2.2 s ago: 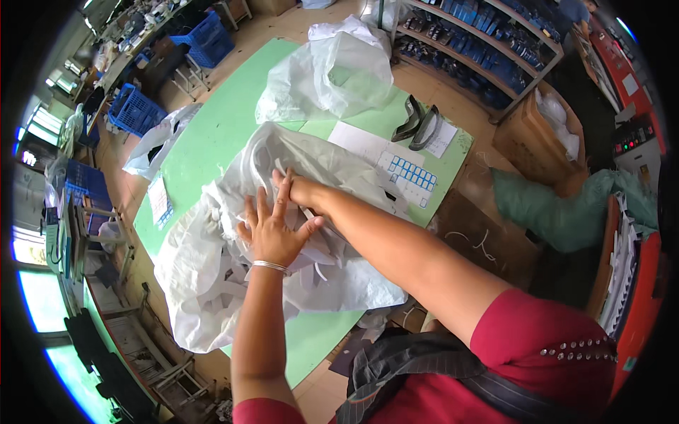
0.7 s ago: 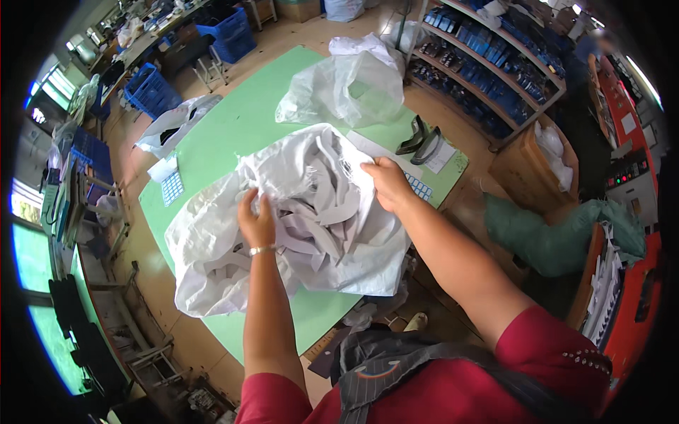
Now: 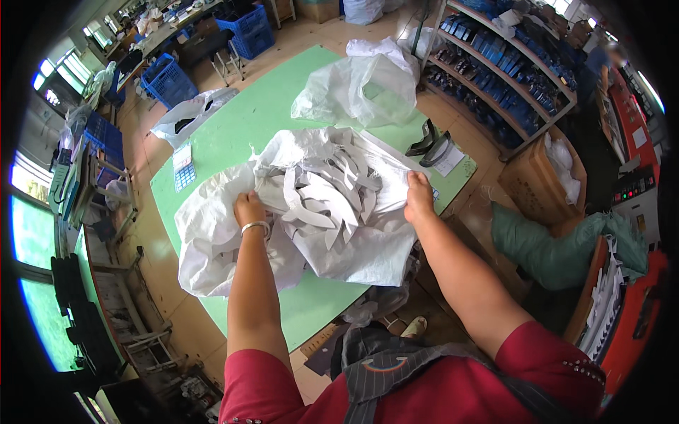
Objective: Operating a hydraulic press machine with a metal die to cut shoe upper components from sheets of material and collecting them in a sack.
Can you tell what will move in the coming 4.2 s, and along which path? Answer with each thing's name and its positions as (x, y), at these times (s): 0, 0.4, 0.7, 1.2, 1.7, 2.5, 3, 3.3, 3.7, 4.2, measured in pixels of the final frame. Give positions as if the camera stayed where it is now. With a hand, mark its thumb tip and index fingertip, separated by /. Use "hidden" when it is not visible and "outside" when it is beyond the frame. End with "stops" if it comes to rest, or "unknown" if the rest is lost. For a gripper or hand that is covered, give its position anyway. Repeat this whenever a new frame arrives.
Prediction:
white woven sack: (337, 207) (354, 209) (327, 170) (342, 197) (368, 208) stops
bunch of white curved cut pieces: hidden hidden hidden hidden (606, 297) (603, 309) (596, 302) (600, 302) (614, 307) (575, 285)
left hand: (259, 186)/(261, 194) (246, 190)/(253, 189) (167, 115)/(180, 110) (262, 190)/(262, 183) (312, 226)/(316, 217) (601, 287)/(600, 279) (587, 304)/(588, 282) (591, 301)/(588, 290) (603, 304)/(608, 289) (560, 297)/(555, 259)
right hand: (415, 170)/(408, 173) (453, 175)/(447, 176) (435, 79)/(425, 84) (426, 224)/(422, 227) (519, 275)/(519, 271) (587, 310)/(578, 313) (585, 306)/(580, 307) (592, 306)/(587, 306) (609, 307)/(606, 306) (581, 273)/(580, 259)

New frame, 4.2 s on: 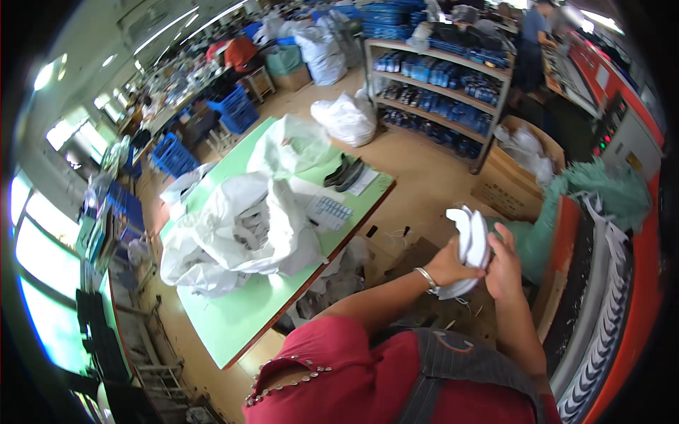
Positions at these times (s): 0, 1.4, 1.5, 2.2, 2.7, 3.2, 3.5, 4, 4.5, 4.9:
large white material sheet with cutouts: (605, 313) (605, 313) (605, 313) hidden hidden hidden hidden outside outside outside
left hand: (480, 274)/(469, 236) (572, 349)/(572, 342) (584, 373)/(585, 369) (576, 418)/(583, 409) (581, 416)/(582, 409) (580, 419)/(581, 410) (578, 421)/(579, 412) (570, 408)/(572, 400) (567, 396)/(568, 388) (572, 395)/(578, 390)

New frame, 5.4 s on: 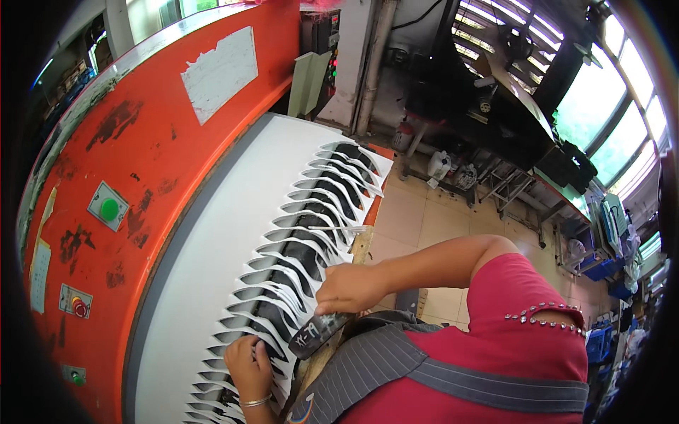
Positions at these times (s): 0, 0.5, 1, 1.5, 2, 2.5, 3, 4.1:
curved metal cutting die: (318, 331) (301, 131) (299, 118) (307, 111) (302, 110) (312, 92) (312, 92) (314, 107)
large white material sheet with cutouts: (249, 270) (249, 270) (249, 270) (249, 270) (276, 232) (263, 230) (263, 230) (266, 262)
black sliding press table with wooden edge: (313, 339) (313, 339) (313, 339) (313, 339) (344, 218) (310, 265) (310, 265) (339, 275)
left hand: (262, 348)/(255, 341) (279, 352)/(270, 345) (278, 170)/(256, 160) (280, 136)/(264, 133) (274, 140)/(255, 138) (154, 316)/(143, 315) unknown
right hand: (324, 311)/(336, 303) (309, 152)/(309, 142) (322, 149)/(315, 129) (318, 152)/(313, 142) (318, 145)/(312, 135) (323, 140)/(314, 125) (134, 306)/(116, 272) (299, 136)/(300, 121)

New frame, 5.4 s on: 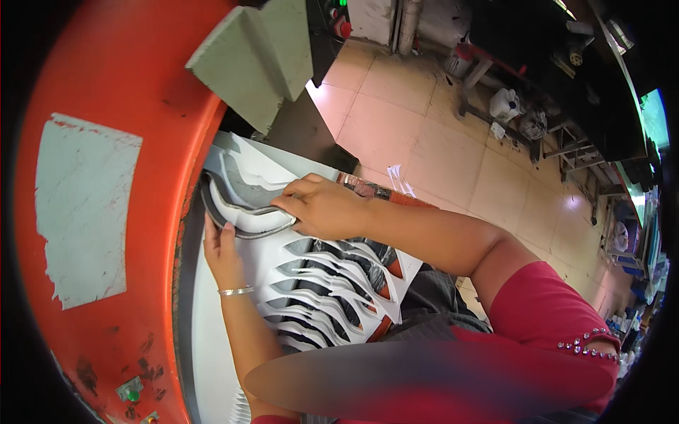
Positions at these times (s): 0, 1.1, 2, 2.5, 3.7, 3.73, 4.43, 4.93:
curved metal cutting die: (242, 215) (194, 233) (224, 222) (251, 293) (246, 249) (245, 248) (263, 232) (254, 256)
large white material sheet with cutouts: (271, 313) (271, 313) (244, 297) (267, 316) stops
black sliding press table with wooden edge: (355, 323) (355, 323) (306, 331) (351, 333) stops
left hand: (228, 223)/(211, 203) (195, 414)/(190, 410) (304, 374)/(297, 371) (292, 369)/(279, 342) (272, 304)/(238, 283) (262, 284)/(232, 264) (251, 232)/(228, 208) (231, 305)/(223, 290)
right hand: (298, 230)/(277, 203) (171, 377)/(165, 369) (246, 230)/(238, 209) (269, 270)/(261, 249) (281, 259)/(268, 239) (284, 260)/(269, 241) (316, 243)/(301, 220) (302, 271)/(283, 233)

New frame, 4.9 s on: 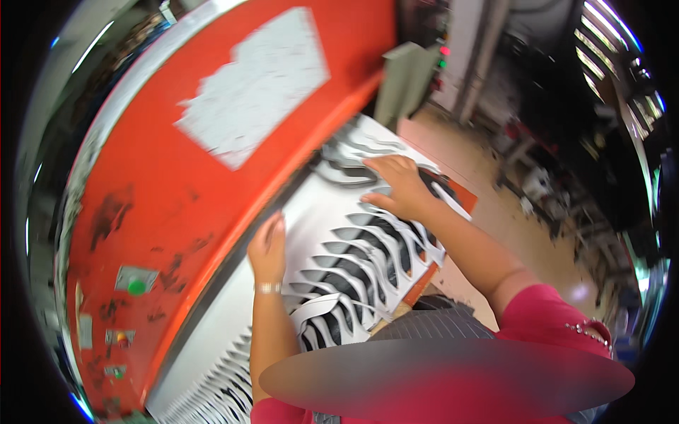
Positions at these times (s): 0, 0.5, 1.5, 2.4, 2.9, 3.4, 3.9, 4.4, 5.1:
curved metal cutting die: (345, 172) (345, 172) (349, 170) (347, 205) (344, 201) (371, 212) (371, 212) (371, 212) (411, 259)
large white material sheet with cutouts: (297, 270) (297, 270) (290, 296) (330, 276) (314, 286) (343, 322) stops
black sliding press table with wooden edge: (361, 313) (361, 313) (347, 340) (399, 316) (394, 315) (357, 372) (357, 372) (354, 358) (419, 359)
small stack of white curved pieces: (313, 310) (313, 310) (313, 310) (313, 310) (313, 310) (313, 310) (313, 310) (306, 333) (376, 382)
left hand: (280, 225)/(275, 214) (131, 407)/(128, 415) (347, 369)/(336, 366) (325, 211)/(312, 195) (316, 208)/(302, 194) (174, 386)/(167, 386) (194, 414)/(191, 409) (376, 364)/(361, 365) (420, 368)/(407, 346)
right hand: (367, 201)/(367, 163) (152, 355)/(142, 336) (354, 187)/(363, 155) (377, 235)/(368, 208) (370, 230)/(361, 200) (314, 329)/(291, 300) (245, 373)/(235, 357) (350, 348)/(344, 333) (417, 256)/(405, 235)

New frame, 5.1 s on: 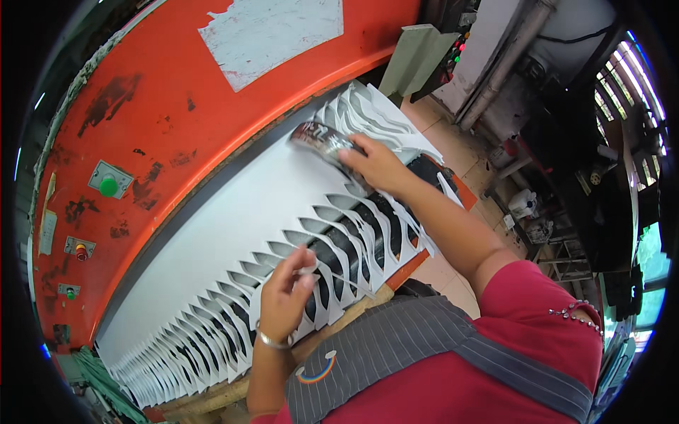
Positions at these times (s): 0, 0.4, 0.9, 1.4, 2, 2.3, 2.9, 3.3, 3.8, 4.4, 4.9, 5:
curved metal cutting die: (329, 151) (307, 283) (327, 171) (319, 167) (323, 165) (320, 171) (336, 177) (336, 177) (336, 177) (331, 215) (316, 224) (315, 225)
large white material sheet with cutouts: (260, 249) (260, 249) (260, 249) (260, 249) (292, 229) (281, 248) (258, 379) (258, 379) (293, 305) (304, 281) stops
black sliding press table with wooden edge: (313, 313) (313, 313) (313, 313) (313, 313) (359, 282) (338, 307) (300, 357) (300, 357) (315, 334) (357, 338) stops
small stack of white curved pieces: (258, 304) (258, 304) (258, 304) (258, 304) (258, 304) (258, 304) (258, 304) (236, 310) (341, 340) stops
small stack of white curved pieces: hidden (293, 287) (296, 289) (296, 289) (296, 289) (296, 289) (296, 289) (269, 293) (317, 332) stops
left hand: (307, 276)/(304, 249) (336, 315)/(256, 262) (269, 271)/(237, 223) (296, 168)/(279, 141) (301, 162)/(285, 139) (297, 163)/(281, 156) (99, 386)/(94, 391) (261, 373)/(257, 368) (328, 356)/(317, 351) (299, 309)/(297, 301) (310, 232)/(292, 208) (310, 231)/(293, 207)
right hand: (340, 158)/(339, 144) (325, 283)/(315, 276) (338, 192)/(337, 167) (353, 201)/(351, 172) (353, 199)/(352, 174) (343, 197)/(342, 167) (133, 353)/(113, 324) (292, 353)/(287, 332) (343, 346)/(338, 340) (358, 250)/(362, 217) (359, 255)/(351, 228) (357, 257)/(349, 228)

